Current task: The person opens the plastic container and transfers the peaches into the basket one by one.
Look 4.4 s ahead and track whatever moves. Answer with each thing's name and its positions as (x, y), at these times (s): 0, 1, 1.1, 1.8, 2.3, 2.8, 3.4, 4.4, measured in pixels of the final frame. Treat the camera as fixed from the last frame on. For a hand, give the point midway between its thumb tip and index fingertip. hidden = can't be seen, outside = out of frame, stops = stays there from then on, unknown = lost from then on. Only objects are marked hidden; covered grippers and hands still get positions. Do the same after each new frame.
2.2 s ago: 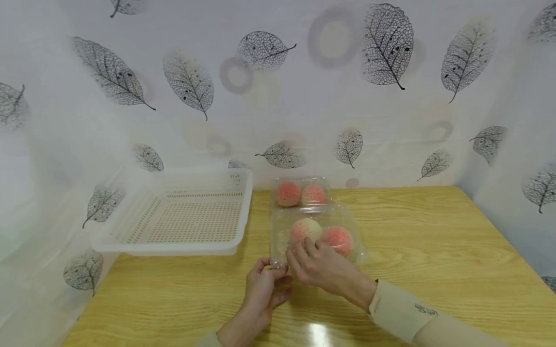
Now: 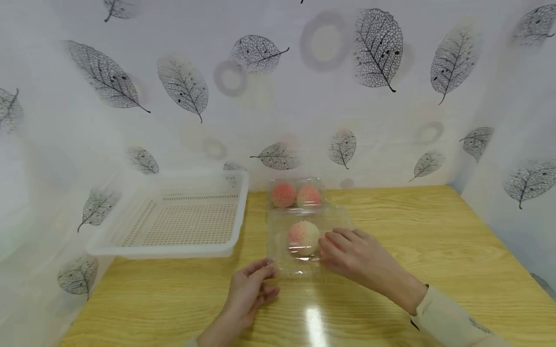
left hand: (273, 267) (268, 273) (268, 274) stops
right hand: (321, 250) (346, 230) (346, 226) (351, 201) (348, 199) (345, 200) (343, 207) (343, 208)

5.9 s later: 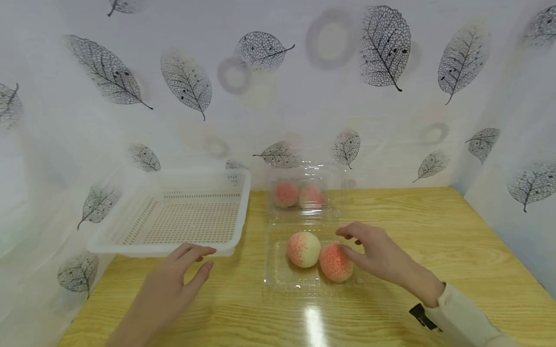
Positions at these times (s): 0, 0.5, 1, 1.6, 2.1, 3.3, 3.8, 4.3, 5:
red-pink peach: (336, 262) (336, 262) (335, 262) (334, 263) (332, 263) (332, 256) (333, 251) (335, 245) (330, 233)
left hand: (213, 260) (184, 252) (178, 254) stops
right hand: (337, 243) (331, 257) (330, 264) (328, 269) (326, 271) (329, 264) (329, 257) (330, 251) (324, 239)

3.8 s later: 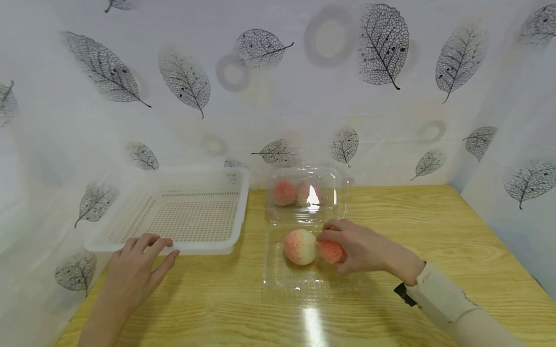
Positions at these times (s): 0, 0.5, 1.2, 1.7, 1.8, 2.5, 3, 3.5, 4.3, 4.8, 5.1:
red-pink peach: (332, 249) (333, 243) (329, 231) (320, 223) (319, 222) (302, 217) (286, 211) (268, 212) (243, 208) (221, 209) (216, 209)
right hand: (328, 255) (329, 249) (323, 237) (316, 231) (314, 230) (297, 224) (280, 218) (261, 218) (235, 214) (214, 215) (209, 214)

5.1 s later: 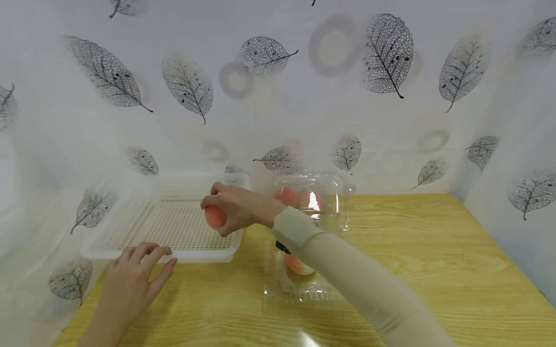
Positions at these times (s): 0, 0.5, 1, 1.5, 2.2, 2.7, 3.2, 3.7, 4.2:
red-pink peach: (217, 216) (216, 221) (215, 228) (214, 232) (214, 240) stops
right hand: (210, 221) (210, 227) (208, 234) (208, 238) (210, 243) (209, 243) (212, 242) (216, 241) (217, 238)

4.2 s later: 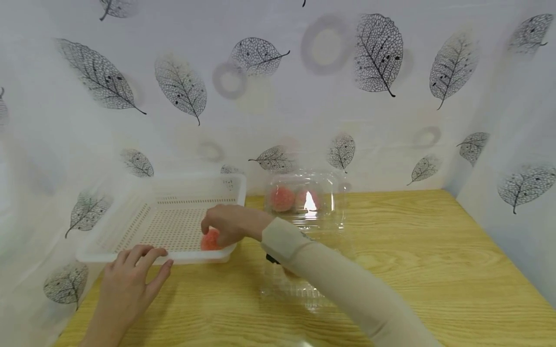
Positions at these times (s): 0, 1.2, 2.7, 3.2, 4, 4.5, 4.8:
right hand: (213, 238) (212, 239) (241, 244) (256, 248) (284, 254) (293, 260) (293, 262)

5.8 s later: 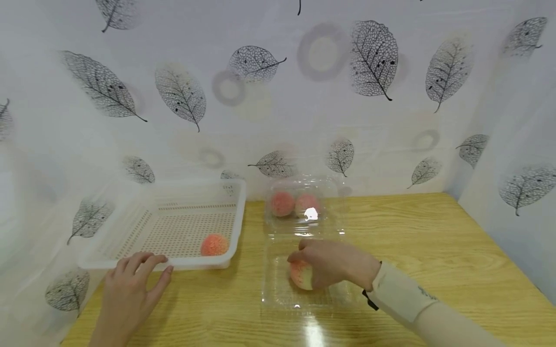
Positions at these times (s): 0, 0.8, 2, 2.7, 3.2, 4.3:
clear plastic clamshell container: (308, 249) (308, 249) (310, 253) (311, 253) (327, 241) (357, 254)
pale yellow peach with pink blush: (305, 272) (305, 270) (309, 273) (311, 273) (337, 258) (379, 248)
right hand: (305, 273) (304, 275) (308, 277) (311, 276) (336, 262) (374, 251)

